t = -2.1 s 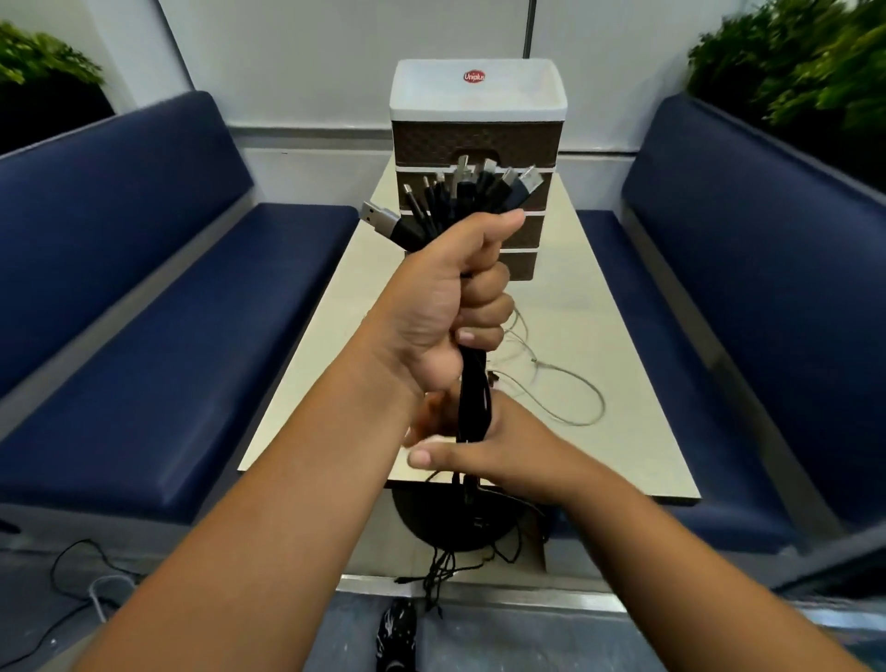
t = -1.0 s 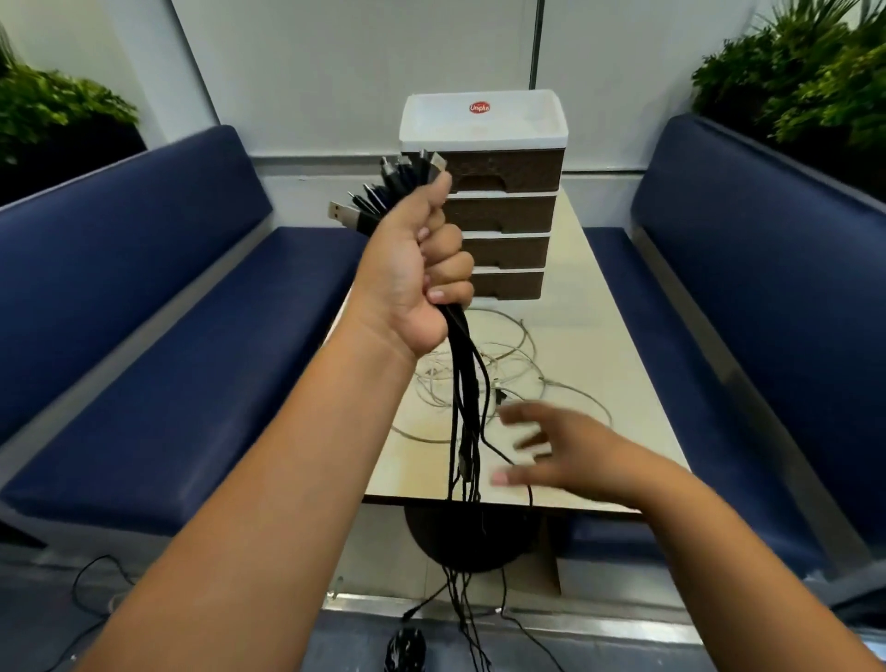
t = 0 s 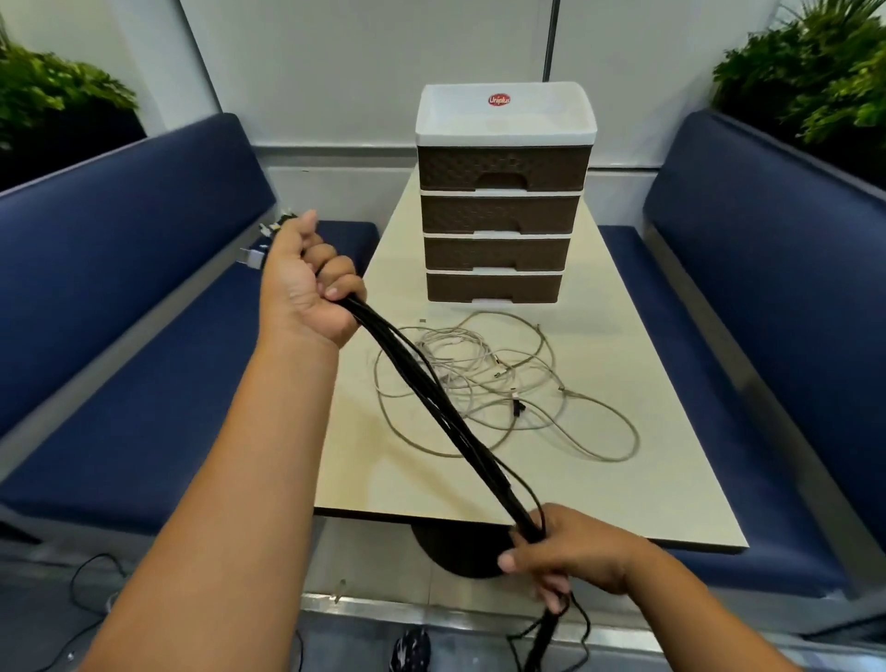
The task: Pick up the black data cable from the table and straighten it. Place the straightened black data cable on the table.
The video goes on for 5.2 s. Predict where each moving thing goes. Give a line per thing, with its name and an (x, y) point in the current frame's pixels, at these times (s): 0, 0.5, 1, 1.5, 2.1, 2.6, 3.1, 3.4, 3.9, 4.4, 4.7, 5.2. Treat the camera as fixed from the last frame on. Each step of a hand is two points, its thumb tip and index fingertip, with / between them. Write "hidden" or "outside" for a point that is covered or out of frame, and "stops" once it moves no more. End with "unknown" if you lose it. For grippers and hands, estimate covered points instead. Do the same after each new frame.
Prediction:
bundle of black data cables: (478, 457) (469, 425) (471, 449) (493, 451) (543, 464) (541, 469) (505, 465) (506, 471) (510, 477) (514, 461) (506, 458) (503, 451)
tangle of white and grey cables: (471, 371) (471, 371) (471, 371) (471, 371) (471, 371) (471, 371) (471, 371) (471, 371) (459, 354) (471, 339) stops
left hand: (319, 214)/(302, 255) (241, 329)/(226, 353) (277, 395)/(287, 410) (476, 430)/(478, 363) (551, 452)/(537, 455) (574, 471)/(539, 465) (577, 458)/(539, 465) (566, 461)/(535, 462) (567, 454)/(536, 460) (564, 443)/(547, 439) (566, 449)/(550, 438) (573, 458)/(549, 433)
right hand: (501, 564)/(545, 570) (584, 475)/(612, 476) (534, 437)/(574, 478) (554, 464)/(574, 468) (625, 510)/(646, 508) (717, 488)/(730, 494) (684, 395)/(662, 375) (512, 412)/(490, 386) (505, 356)/(506, 343) (550, 351)/(544, 349) (581, 463)/(574, 435) (601, 470)/(594, 433)

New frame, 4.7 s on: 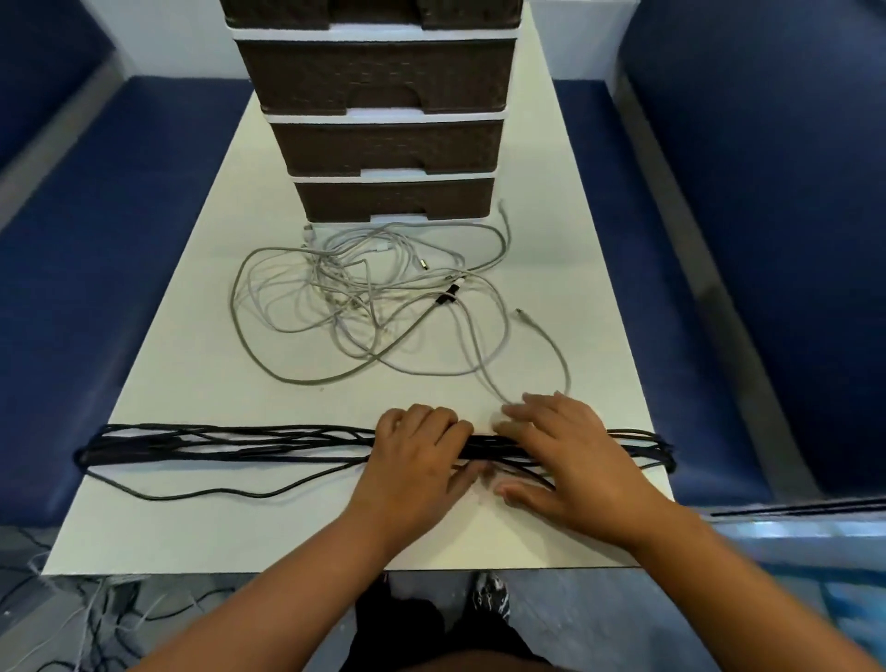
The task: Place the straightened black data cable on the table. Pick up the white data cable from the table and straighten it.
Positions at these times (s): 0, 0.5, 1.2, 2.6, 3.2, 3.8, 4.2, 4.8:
bundle of black data cables: (415, 445) (420, 441) (391, 445) stops
white data cable: (485, 374) (485, 374) (504, 378) outside outside outside (435, 88) (398, 91)
left hand: (481, 454)/(464, 434) (491, 467)/(464, 425) (445, 367)/(429, 354) outside outside (311, 87)/(319, 102) outside outside
right hand: (498, 484)/(495, 429) (525, 486)/(522, 421) (586, 361)/(582, 357) outside outside unknown

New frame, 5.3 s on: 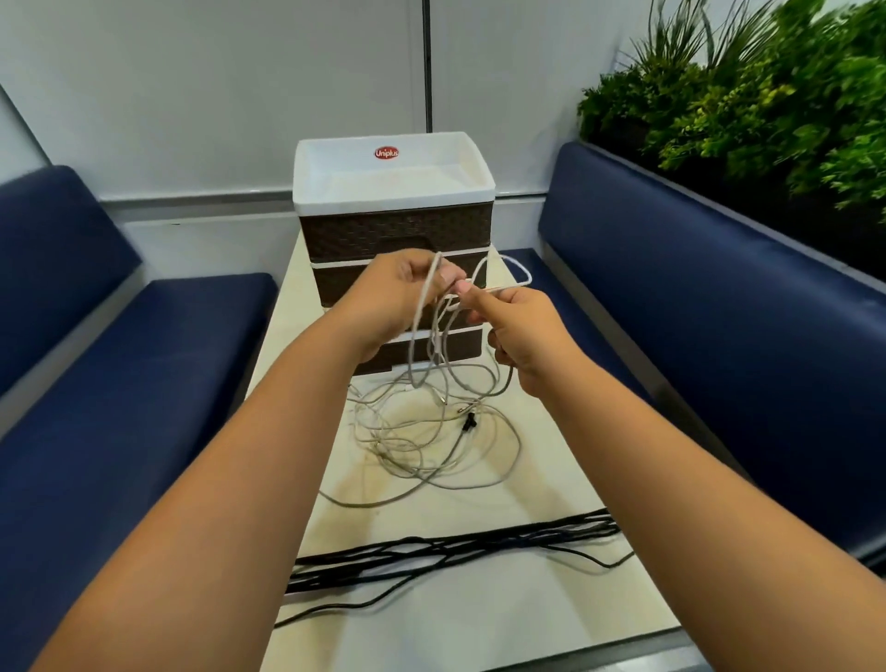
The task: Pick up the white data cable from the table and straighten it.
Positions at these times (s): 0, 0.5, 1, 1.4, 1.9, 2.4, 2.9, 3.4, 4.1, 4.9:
white data cable: (436, 333) (426, 375) (479, 377) (599, 492) outside outside (467, 601) (376, 527) (359, 504) (390, 468)
white data cable: hidden hidden hidden hidden hidden hidden hidden hidden (396, 329) (421, 386)
left hand: (454, 267)/(468, 276) (354, 234)/(366, 229) (332, 227)/(347, 230) (425, 272)/(475, 269) outside (615, 472)/(652, 493) (367, 334)/(405, 342) (321, 322)/(348, 337) (359, 350)/(380, 365) (416, 317)/(444, 337)
right hand: (460, 283)/(465, 313) (460, 307)/(469, 315) (553, 306)/(538, 307) (748, 155)/(722, 144) (804, 373)/(818, 409) (619, 511)/(632, 550) (463, 598)/(456, 632) (436, 433)/(437, 423) (453, 280)/(434, 283) (453, 295)/(437, 309)

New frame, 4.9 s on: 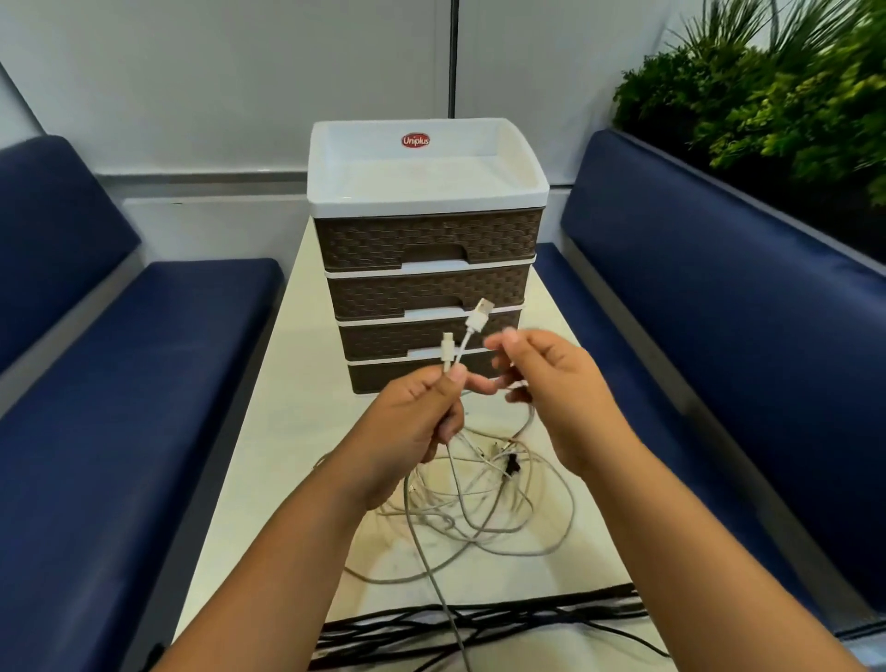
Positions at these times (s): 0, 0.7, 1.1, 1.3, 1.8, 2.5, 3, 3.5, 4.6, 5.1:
white data cable: (426, 561) (470, 564) (434, 565) (448, 575) outside outside outside outside outside outside
white data cable: (464, 450) (487, 484) (478, 426) (514, 421) (659, 528) (858, 565) outside outside outside outside
left hand: (460, 361)/(492, 385) (448, 307)/(465, 351) (322, 210)/(347, 258) (332, 243)/(356, 288) (512, 349)/(543, 443) (614, 387)/(627, 538) outside outside (353, 532)/(388, 631) (317, 386)/(353, 419)
right hand: (505, 332)/(484, 347) (492, 329)/(448, 350) (508, 433)/(501, 436) (546, 347)/(546, 374) (557, 374)/(515, 414) outside outside outside outside (436, 512)/(435, 488)

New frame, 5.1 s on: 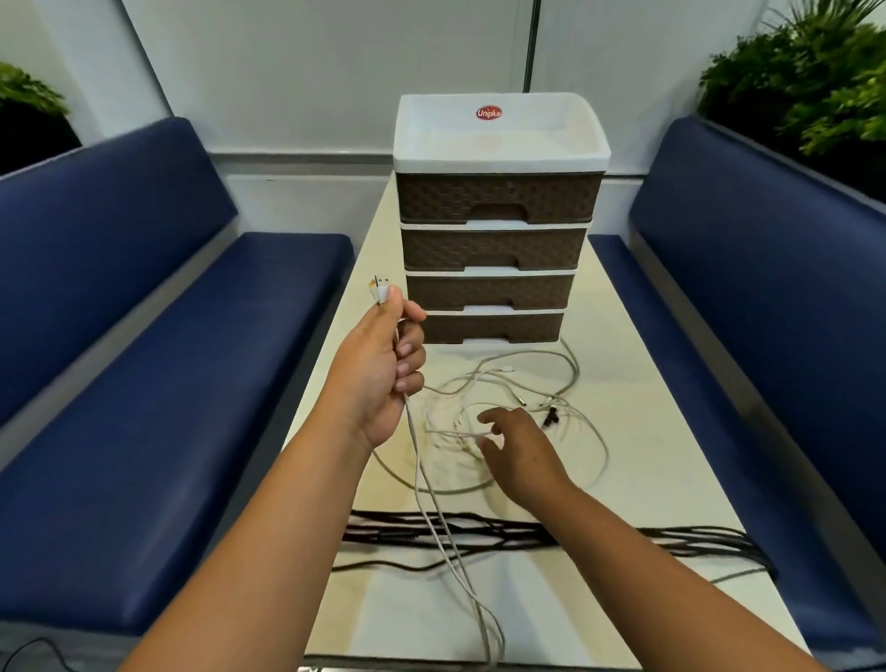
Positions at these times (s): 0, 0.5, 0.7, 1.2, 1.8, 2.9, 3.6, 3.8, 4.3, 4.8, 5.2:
white data cable: (446, 527) (425, 491) (436, 476) (427, 464) (427, 478) (436, 491) (463, 475) (459, 473) (456, 485) (455, 483) (429, 475)
white data cable: (429, 527) (396, 495) (409, 479) (406, 466) (402, 480) (415, 493) (440, 472) (435, 473) (448, 490) (447, 477) (445, 472)
white data cable: hidden (465, 276) (441, 242) (458, 414) (526, 355) (575, 300) (556, 385) (574, 426) (522, 451) (473, 413) (476, 413)
left hand: (395, 290)/(421, 319) (418, 313)/(436, 333) (421, 273)/(460, 311) (484, 311)/(474, 340) (445, 309)/(470, 335) (434, 341)/(451, 362) (493, 287)/(484, 322) (513, 313)/(501, 357) (436, 273)/(490, 323) (423, 262)/(439, 282) (377, 244)/(388, 262)
right hand: (478, 436)/(479, 418) (497, 249)/(476, 261) (477, 265)/(449, 277) (514, 266)/(474, 298) (521, 213)/(508, 241) (607, 159)/(586, 171) (525, 280)/(495, 328) (518, 280)/(501, 307) (488, 331)/(471, 350) (445, 419)/(472, 442) (554, 447)/(522, 419)

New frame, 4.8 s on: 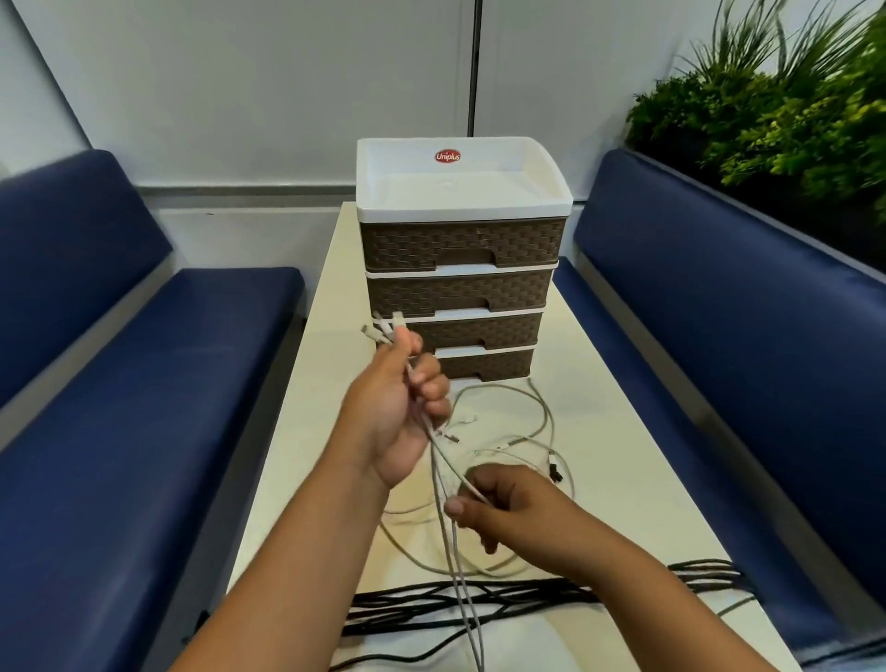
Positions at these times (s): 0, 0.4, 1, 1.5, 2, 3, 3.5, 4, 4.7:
white data cable: (461, 575) (431, 570) (425, 561) (450, 554) (455, 546) (493, 617) outside outside outside
white data cable: (451, 568) (448, 563) (446, 561) (430, 552) (480, 545) (541, 608) outside outside outside
white data cable: (471, 488) (475, 489) (512, 441) (550, 363) (505, 316) (571, 329) (817, 522) outside outside
left hand: (403, 326)/(423, 348) (352, 310)/(367, 331) (355, 315)/(364, 334) (466, 318)/(469, 355) (400, 225)/(423, 269) (377, 255)/(421, 307) (526, 322)/(585, 403) (867, 621)/outside outside/(761, 660)
right hand: (440, 496)/(469, 516) (545, 497)/(509, 471) (469, 406)/(463, 418) (481, 288)/(467, 267) (456, 517)/(466, 464) (641, 233)/(614, 242) outside outside outside

